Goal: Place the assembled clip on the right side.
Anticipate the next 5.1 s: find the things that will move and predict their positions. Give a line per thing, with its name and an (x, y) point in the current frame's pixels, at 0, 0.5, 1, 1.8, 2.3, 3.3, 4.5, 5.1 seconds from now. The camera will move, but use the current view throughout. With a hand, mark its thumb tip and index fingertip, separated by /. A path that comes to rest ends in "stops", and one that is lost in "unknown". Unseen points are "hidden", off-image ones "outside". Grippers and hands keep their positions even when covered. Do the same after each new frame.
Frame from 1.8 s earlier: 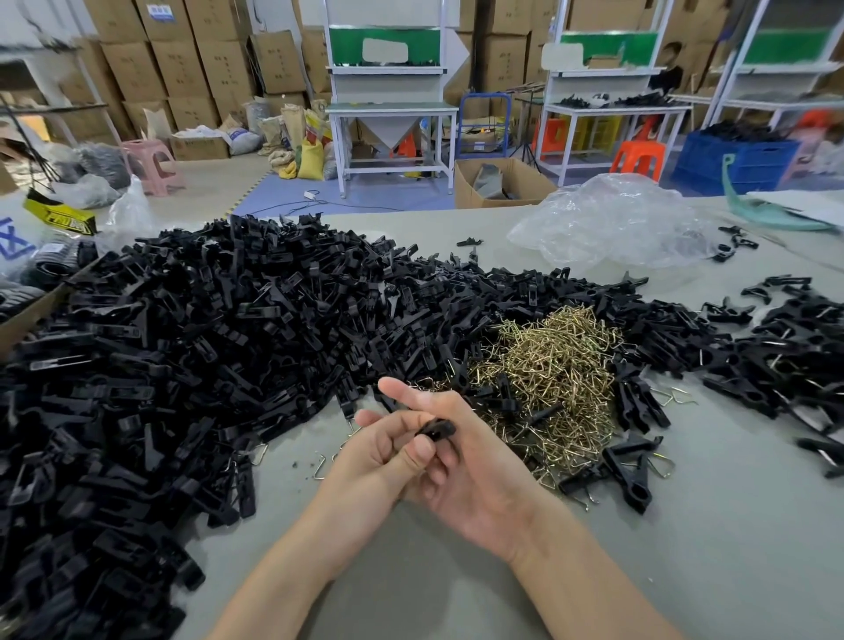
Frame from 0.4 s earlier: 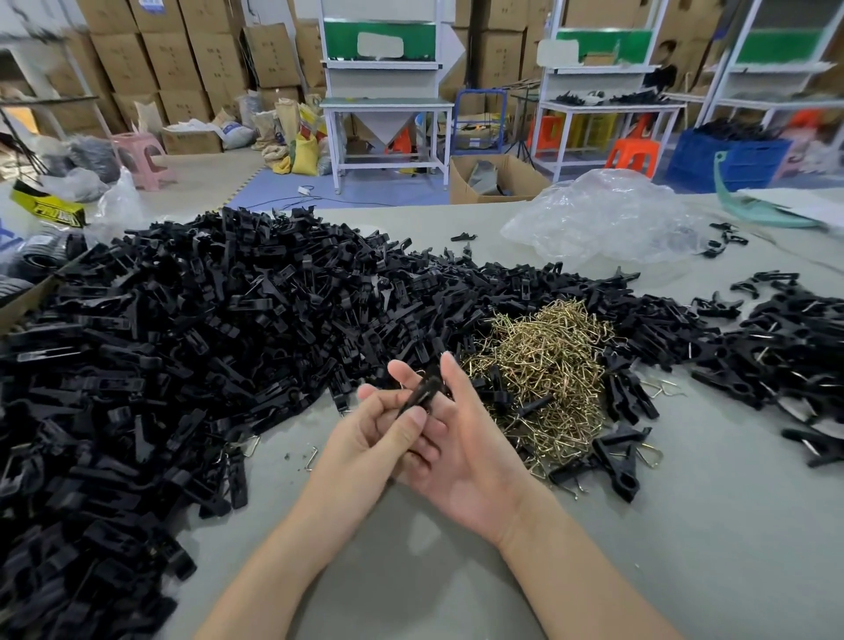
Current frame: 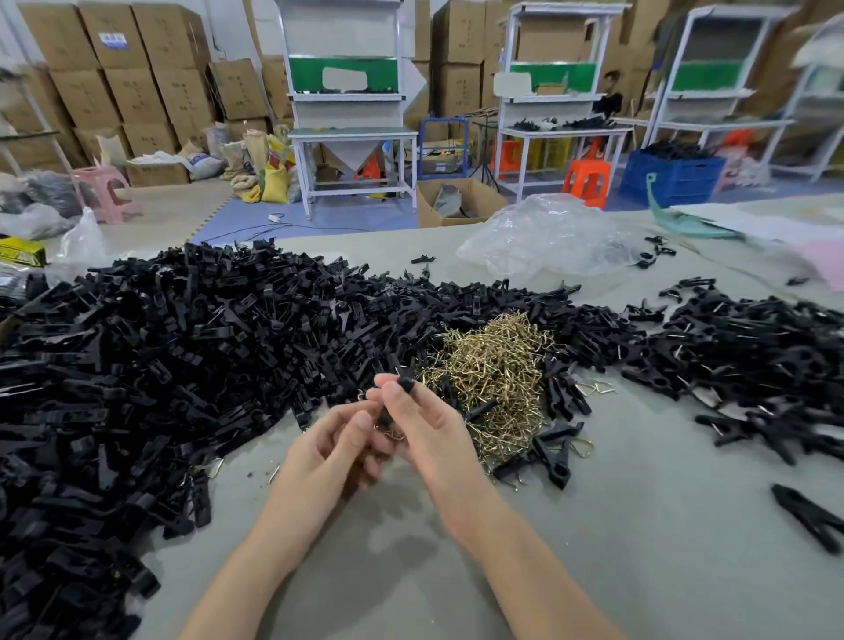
black plastic clip half: hidden hidden hidden (312, 405) (341, 423) (344, 407) (287, 395) (291, 390)
black plastic clip half: hidden hidden hidden (386, 415) (374, 393) (364, 404) hidden hidden
left hand: (367, 414)/(387, 408) (366, 415)/(388, 420) (350, 453)/(343, 436) (322, 417)/(325, 387) (327, 420)/(354, 405) (347, 425)/(355, 395) (289, 402)/(289, 385) (292, 402)/(290, 386)
right hand: (376, 383)/(365, 391) (576, 314)/(562, 310) (374, 437)/(364, 397) (379, 421)/(372, 395) (362, 408)/(368, 375) (353, 426)/(355, 385) (345, 450)/(345, 422) (362, 444)/(359, 452)

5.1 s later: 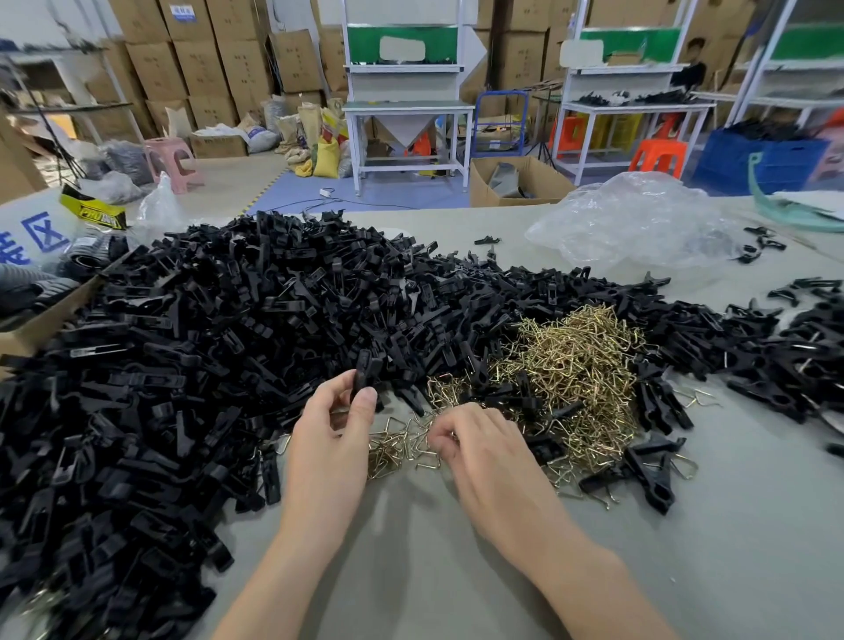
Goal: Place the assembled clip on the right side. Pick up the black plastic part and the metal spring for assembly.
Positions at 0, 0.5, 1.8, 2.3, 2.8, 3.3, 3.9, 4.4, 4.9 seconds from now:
black plastic clip half: (365, 373) (422, 408) (466, 418) (480, 434) (478, 423) (451, 403) outside hidden hidden
brass wire spring: (430, 442) (459, 404) hidden hidden hidden hidden hidden hidden hidden
left hand: (367, 387)/(364, 369) (423, 425)/(430, 390) (470, 440)/(478, 411) (475, 450)/(486, 403) (468, 444)/(461, 370) (454, 422)/(450, 382) (420, 415)/(449, 400) (414, 457)/(406, 431) (382, 408)/(377, 385)
right hand: (438, 438)/(433, 446) (470, 396)/(458, 379) (460, 392)/(419, 373) (458, 420)/(436, 397) (452, 399)/(438, 372) (455, 381)/(428, 380) outside/(794, 282) (480, 432)/(466, 382) (466, 397)/(470, 356)

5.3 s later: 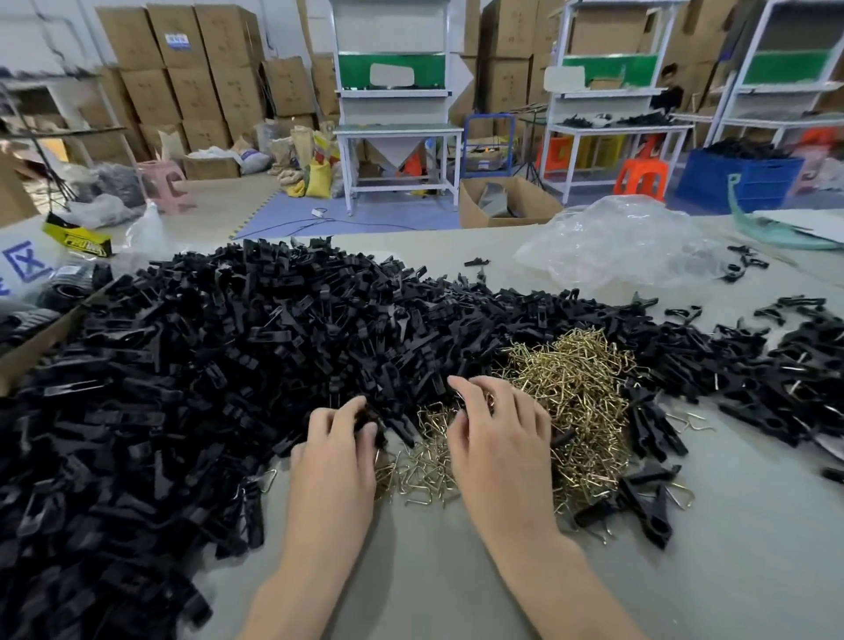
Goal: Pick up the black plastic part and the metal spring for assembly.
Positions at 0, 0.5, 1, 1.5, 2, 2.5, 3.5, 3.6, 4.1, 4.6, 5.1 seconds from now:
black plastic clip half: (365, 417) (336, 425) (328, 451) (418, 425) (426, 430) (429, 433) (412, 420) (413, 422) (426, 440) (432, 439) (442, 438)
black plastic clip half: hidden hidden (424, 393) (473, 443) (450, 435) (450, 436) (456, 425) (453, 435) (442, 444) (449, 437) (454, 433)
left hand: (371, 427)/(364, 403) (358, 415)/(358, 396) (343, 431)/(358, 404) (425, 448)/(435, 424) (431, 451)/(423, 420) (430, 453)/(432, 428) (412, 437)/(413, 425) (412, 438)/(414, 426) (420, 446)/(430, 438) (422, 447)/(432, 438) (430, 462)/(444, 443)
right hand: (460, 417)/(457, 382) (386, 395)/(397, 378) (415, 402)/(416, 373) (466, 417)/(439, 418) (446, 448)/(437, 417) (443, 448)/(440, 425) (449, 440)/(445, 414) (439, 450)/(439, 425) (442, 455)/(436, 426) (444, 454)/(447, 402) (444, 454)/(433, 424)

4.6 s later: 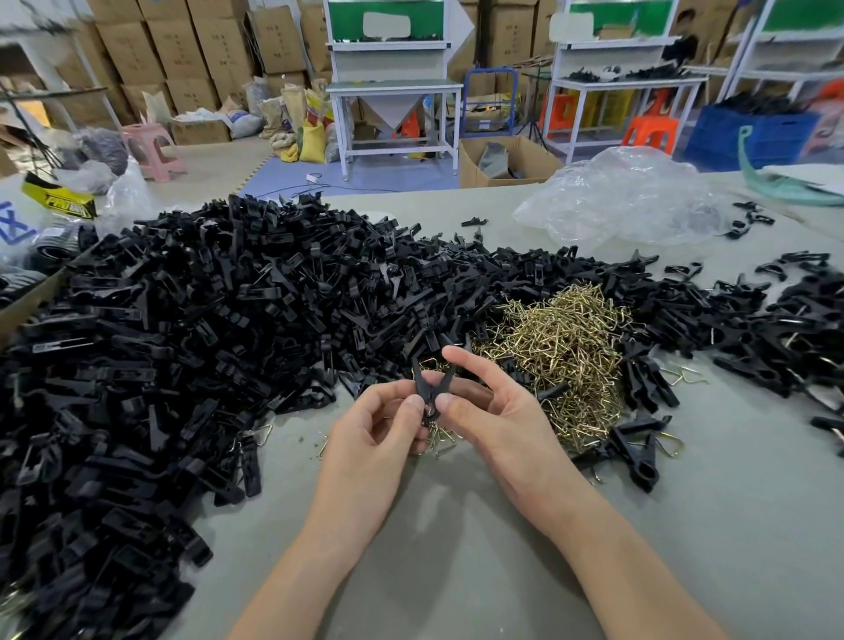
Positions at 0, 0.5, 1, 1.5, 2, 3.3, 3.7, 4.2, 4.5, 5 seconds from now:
black plastic clip half: (425, 391) (435, 389) (445, 375) (440, 379) (433, 377) (430, 411) (427, 412) (436, 405) (439, 409) (437, 399)
left hand: (415, 398)/(424, 388) (423, 413)/(437, 393) (407, 439)/(393, 412) (376, 404)/(392, 400) (387, 396)/(392, 378) (419, 402)/(437, 391) (418, 413)/(440, 391) (425, 415)/(452, 384) (429, 424)/(452, 389) (431, 408)/(450, 382)
right hand: (437, 404)/(440, 354) (437, 404)/(426, 376) (447, 392)/(441, 364) (433, 395)/(433, 363) (433, 404)/(419, 375) (438, 423)/(414, 382) (442, 424)/(430, 394) (456, 404)/(446, 381) (456, 408)/(445, 388) (458, 399)/(445, 376)

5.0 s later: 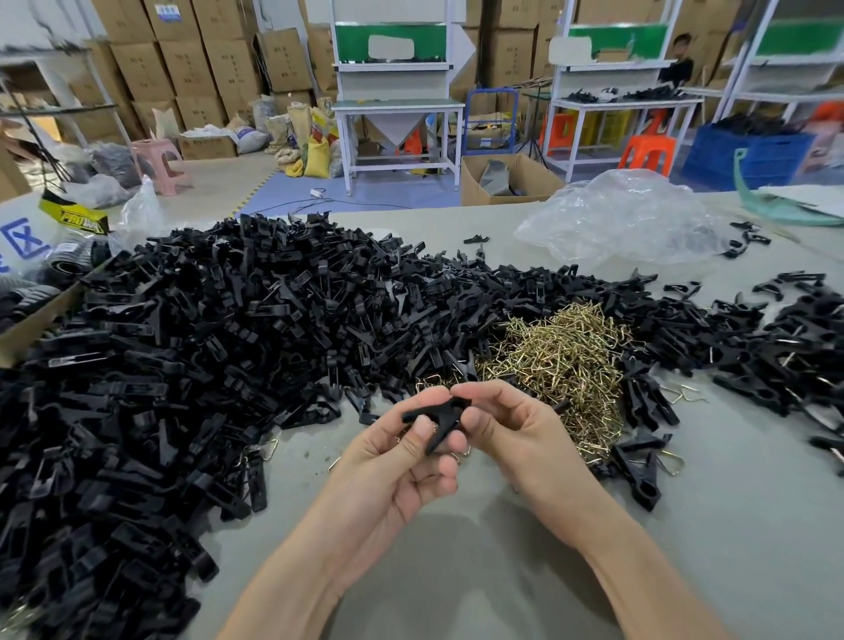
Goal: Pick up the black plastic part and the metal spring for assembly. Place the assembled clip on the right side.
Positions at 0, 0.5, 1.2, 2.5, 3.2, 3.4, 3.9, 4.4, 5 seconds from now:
black plastic clip half: (442, 417) (564, 325) hidden hidden hidden hidden hidden hidden hidden
black plastic clip half: hidden hidden hidden (368, 386) (420, 392) (422, 398) (431, 409) stops
black plastic clip half: hidden hidden hidden (413, 438) (437, 408) (433, 413) hidden hidden hidden
left hand: (436, 425)/(455, 400) (414, 419)/(439, 409) (401, 432)/(371, 391) (373, 391)/(366, 376) (408, 405)/(420, 387) (411, 409)/(424, 395) (419, 414)/(433, 401) (411, 411)/(423, 397) (415, 410)/(427, 398)
right hand: (462, 417)/(449, 394) (581, 338)/(577, 314) (437, 419)/(437, 378) (414, 445)/(423, 423) (437, 405)/(429, 377) (432, 410)/(426, 374) (436, 419)/(422, 377) stops

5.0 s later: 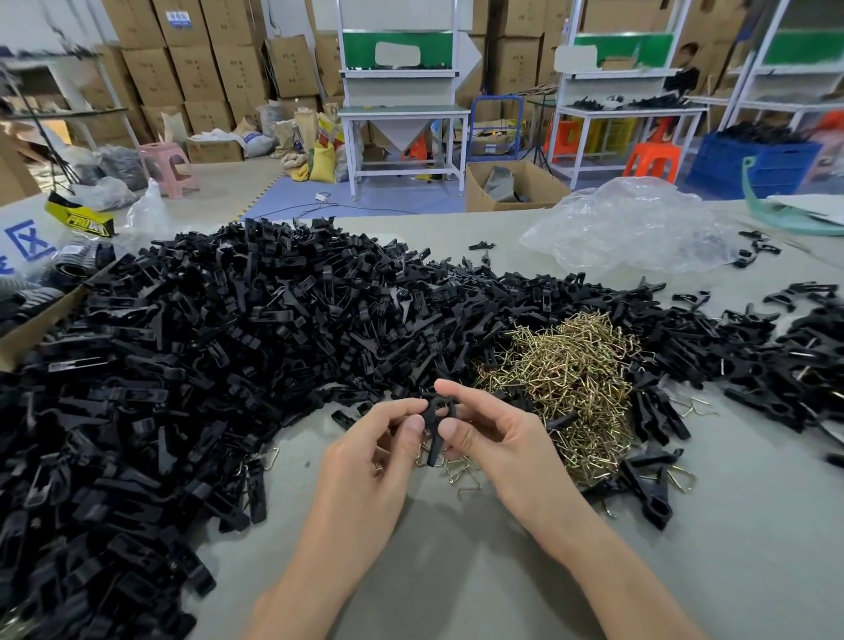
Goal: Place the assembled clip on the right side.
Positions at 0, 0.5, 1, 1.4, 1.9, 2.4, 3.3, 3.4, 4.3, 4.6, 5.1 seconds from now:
black plastic clip half: (435, 420) (437, 419) (440, 425) (452, 401) (450, 401) (439, 408) (432, 419) (431, 418) (431, 445) (432, 427) (778, 264)
brass wire spring: hidden hidden hidden (391, 439) (393, 412) (422, 413) hidden hidden hidden hidden hidden
left hand: (419, 422)/(431, 409) (421, 424)/(436, 411) (414, 422)/(439, 410) (397, 446)/(391, 431) (380, 410)/(384, 407) (407, 420)/(416, 410) (416, 418)/(423, 429) (424, 421)/(438, 422) (436, 446)/(446, 428) (427, 422)/(448, 399) (395, 406)/(425, 403)
right hand: (436, 428)/(432, 384) (441, 428)/(436, 380) (443, 427)/(437, 402) (454, 414)/(462, 391) (456, 412)/(463, 389) (452, 417)/(451, 391) (438, 430)/(430, 396) (444, 424)/(434, 394) (452, 434)/(423, 416) (450, 418)/(429, 398) (757, 297)/(740, 289)

